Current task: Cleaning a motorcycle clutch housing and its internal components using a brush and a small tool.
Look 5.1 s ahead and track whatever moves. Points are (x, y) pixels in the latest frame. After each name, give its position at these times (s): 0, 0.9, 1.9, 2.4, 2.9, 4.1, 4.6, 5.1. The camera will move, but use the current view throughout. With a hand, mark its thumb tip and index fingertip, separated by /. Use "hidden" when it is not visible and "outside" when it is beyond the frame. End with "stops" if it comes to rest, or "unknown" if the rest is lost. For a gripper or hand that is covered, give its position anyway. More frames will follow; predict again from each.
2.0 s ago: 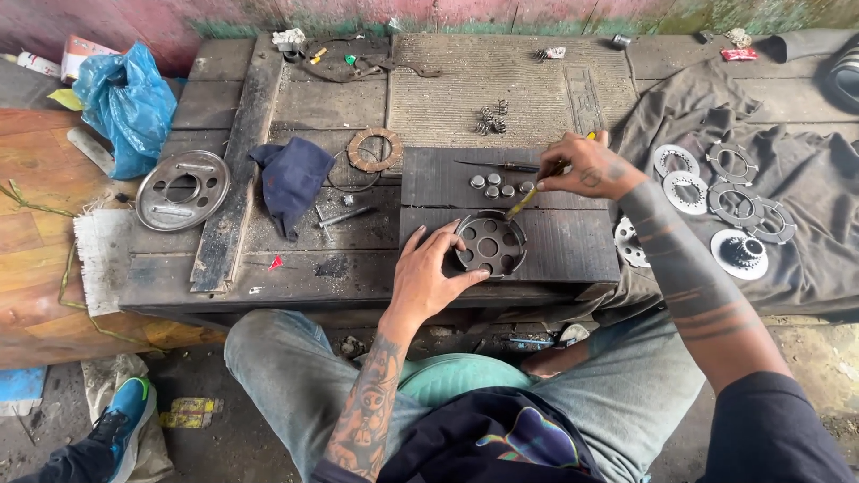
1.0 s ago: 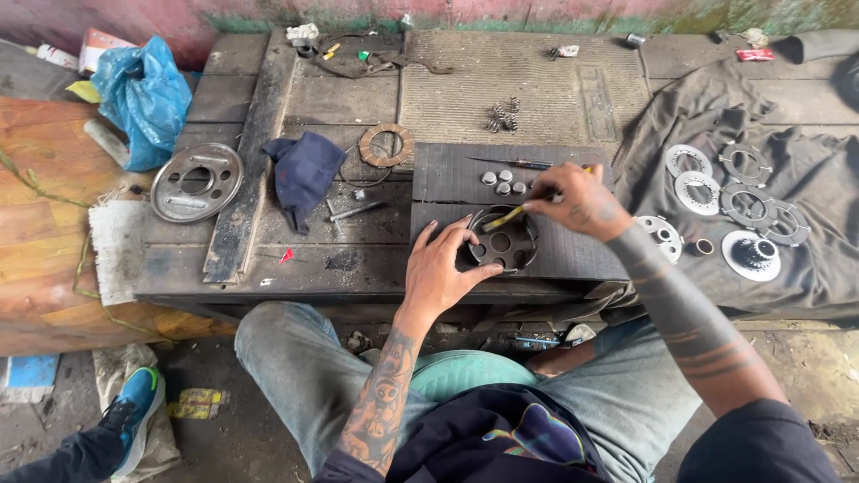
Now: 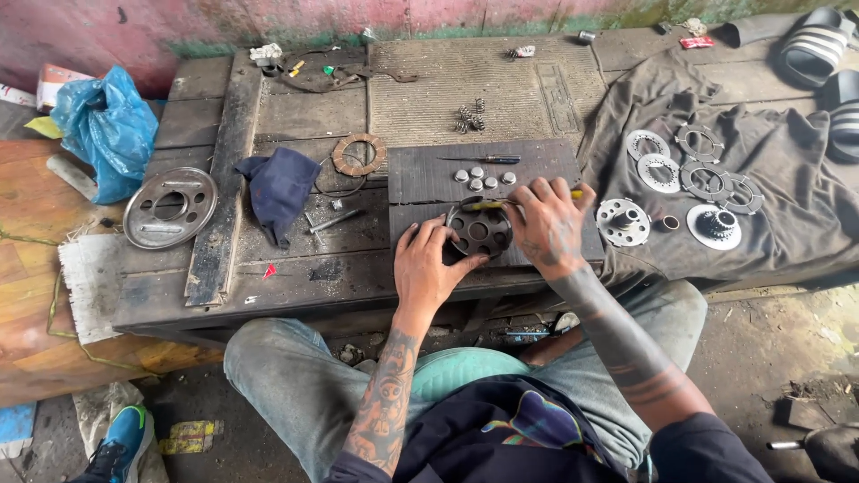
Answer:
round metal clutch housing: (479, 228) (475, 228) (479, 229) (483, 230) (484, 235) (451, 237) stops
yellow-handled wire brush: (513, 203) (470, 214) (473, 217) (511, 252) (599, 260) (548, 255) (505, 210) (493, 207)
left hand: (487, 263)/(452, 244) (481, 260)/(452, 245) (482, 264)/(455, 245) (487, 263)/(454, 243) (487, 271)/(471, 267) (478, 270)/(415, 226) (474, 272)/(421, 220) (474, 267)/(421, 220)
right hand: (511, 207)/(514, 202) (491, 241)/(476, 215) (497, 250)/(483, 223) (534, 269)/(516, 258) (610, 280)/(605, 264) (556, 265)/(550, 249) (506, 220)/(512, 212) (495, 208)/(503, 205)

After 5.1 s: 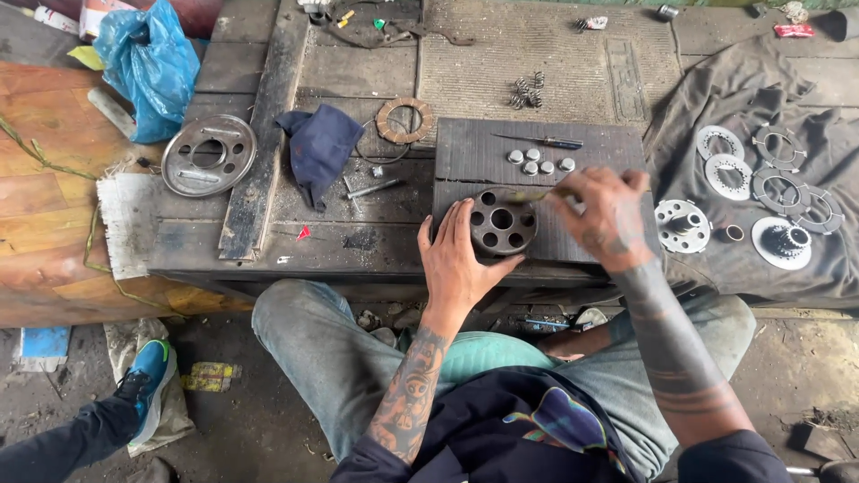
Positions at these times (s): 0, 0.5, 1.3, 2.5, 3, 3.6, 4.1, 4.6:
yellow-handled wire brush: (548, 196) (542, 190) (563, 175) (497, 211) (511, 233) (581, 221) (600, 214) (593, 215)
left hand: (519, 258)/(471, 202) (520, 256)/(470, 202) (521, 256)/(450, 192) (518, 258)/(450, 192) (514, 257)/(452, 191) (518, 257)/(474, 199) (506, 253)/(479, 182) (517, 240)/(490, 169)
right hand: (551, 197)/(560, 195) (551, 191)/(557, 186) (556, 191)/(564, 177) (508, 210)/(509, 210) (517, 238)/(514, 226) (584, 236)/(578, 220) (590, 223)/(591, 211) (586, 206)/(589, 198)

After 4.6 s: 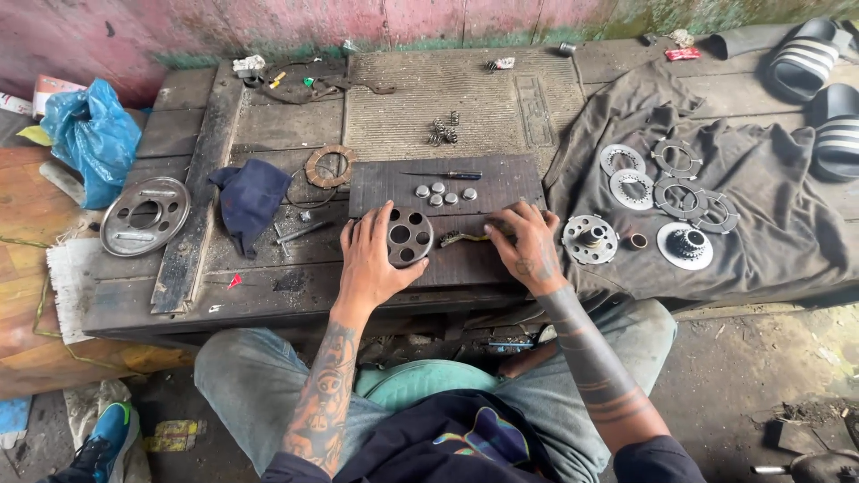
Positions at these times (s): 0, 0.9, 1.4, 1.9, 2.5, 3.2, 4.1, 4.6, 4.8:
round metal clutch housing: (404, 236) (404, 231) (402, 232) (402, 231) (402, 231) (404, 236) (422, 291) (401, 300) (390, 306)
yellow-handled wire brush: (483, 237) (424, 232) stops
small silver spring cup: (470, 195) (427, 227) (422, 235) (424, 235) (424, 232) (425, 234) (397, 261) (378, 280) (364, 290)
left hand: (424, 267)/(389, 204) (429, 271)/(378, 197) (430, 271)/(377, 196) (429, 270)/(377, 195) (428, 271)/(377, 195) (424, 265)/(404, 211) (391, 270)/(409, 283) (357, 282)/(423, 281) (346, 301)/(404, 273)
right hand: (486, 229)/(489, 221) (423, 235)/(428, 219) (431, 247)/(430, 239) (429, 243)/(427, 239) (439, 249)/(429, 239) (427, 240)/(430, 239) (406, 273)/(413, 272) (461, 221)/(462, 200) (457, 219)/(459, 195)

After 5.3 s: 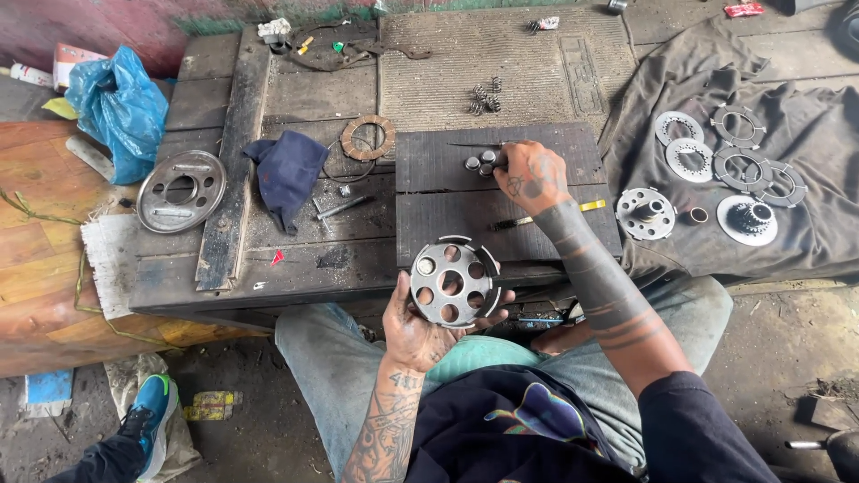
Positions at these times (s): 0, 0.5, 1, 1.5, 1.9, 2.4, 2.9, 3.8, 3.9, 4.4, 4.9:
round metal clutch housing: (454, 282) (453, 275) (440, 229) (457, 251) (456, 260) (447, 270) (451, 267) (480, 194) (479, 193) (447, 209) (447, 207)
small silver spring cup: (425, 266) (425, 258) (416, 214) (434, 237) (430, 244) (420, 256) (424, 250) hidden hidden hidden (698, 178)
small silver spring cup: (501, 161) (518, 169) (511, 174) (458, 227) (456, 234) (445, 244) (448, 239) hidden hidden hidden (698, 178)
left hand: (405, 271)/(459, 247) (406, 262)/(459, 242) (400, 215)/(448, 207) (418, 243)/(459, 235) (416, 248)/(460, 243) (407, 257)/(459, 248) (410, 254)/(464, 245) (510, 229)/(480, 153) (512, 222)/(478, 149) (470, 232)/(437, 177) (471, 229)/(437, 180)
right hand: (499, 172)/(504, 164) (511, 173)/(508, 166) (512, 182)/(509, 178) (462, 234)/(465, 231) (475, 247)/(473, 242) (489, 171)/(495, 158) (483, 172)/(495, 163) (512, 165)/(476, 156) (502, 165)/(476, 159) (751, 156)/(728, 150) (698, 197)/(687, 177)

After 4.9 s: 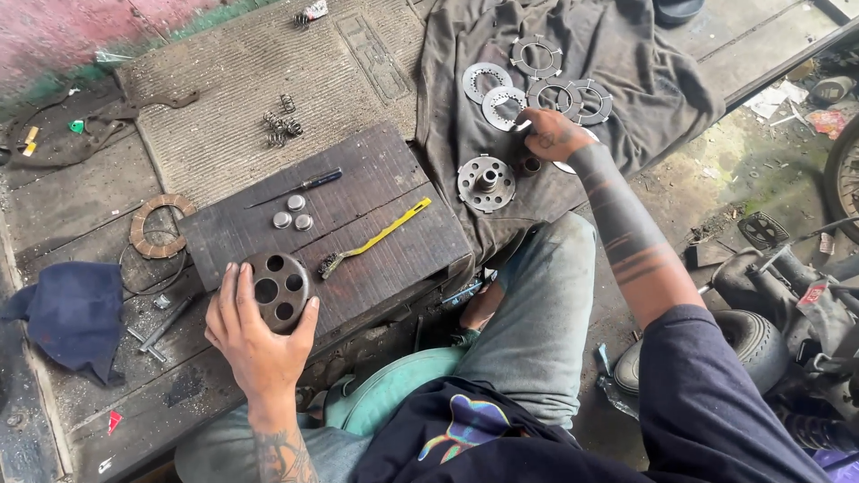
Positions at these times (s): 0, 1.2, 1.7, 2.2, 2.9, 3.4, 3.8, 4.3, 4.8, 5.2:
small silver spring cup: (523, 126) (526, 156) stops
small silver spring cup: (523, 126) (528, 154) stops
bunch of three silver spring cups: (294, 215) (290, 218) (300, 215) (310, 212) (308, 220) (308, 215) (296, 213) (298, 221) (304, 207) (318, 213)
right hand: (534, 140)/(518, 122) (307, 227)/(284, 213) (315, 216)/(295, 219) (323, 222)/(296, 208) (320, 229)/(295, 214) (314, 222)/(291, 203) (299, 223)/(290, 207) (302, 227)/(292, 219) (307, 223)/(296, 202) (338, 228)/(331, 221)

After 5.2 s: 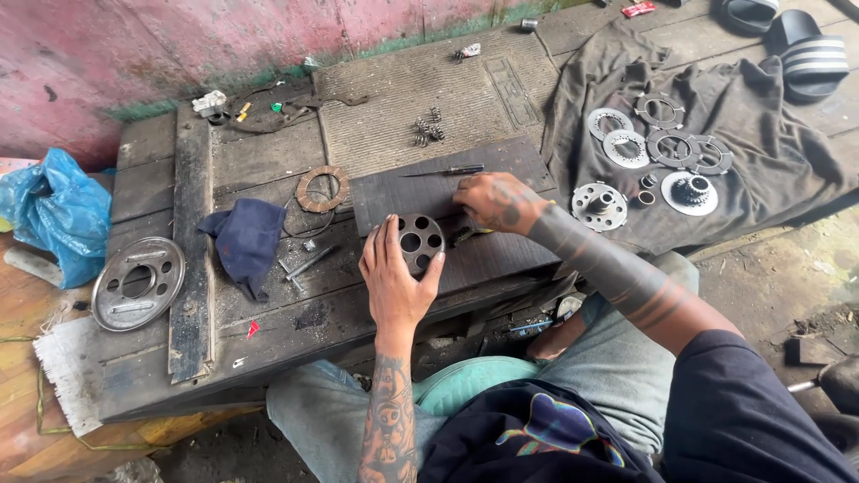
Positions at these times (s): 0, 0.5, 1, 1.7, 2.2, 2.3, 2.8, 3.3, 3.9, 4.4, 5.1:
yellow-handled wire brush: (483, 231) (483, 231) (483, 231) (483, 231) (483, 231) (483, 231) (456, 257) (507, 200) (503, 211) (486, 226) (501, 209)
bunch of three silver spring cups: (459, 192) (472, 201) (641, 157) (644, 187) (653, 181) stops
left hand: (443, 258)/(395, 218) (442, 259)/(395, 220) (446, 261)/(398, 220) (443, 260)/(397, 220) (445, 262)/(391, 219) (453, 265)/(376, 217) (443, 283)/(372, 218) (442, 282)/(381, 220) (453, 266)/(426, 224) (437, 275)/(428, 231) (407, 258)/(404, 223)
right hand: (468, 211)/(463, 204) (468, 207)/(463, 196) (627, 173)/(631, 160) (634, 210)/(647, 195) (573, 205)/(578, 180) (520, 231)/(517, 202) (461, 253)/(463, 259) (505, 208)/(510, 200) (517, 222)/(511, 217) (489, 231)/(490, 231) (500, 217)/(508, 212)

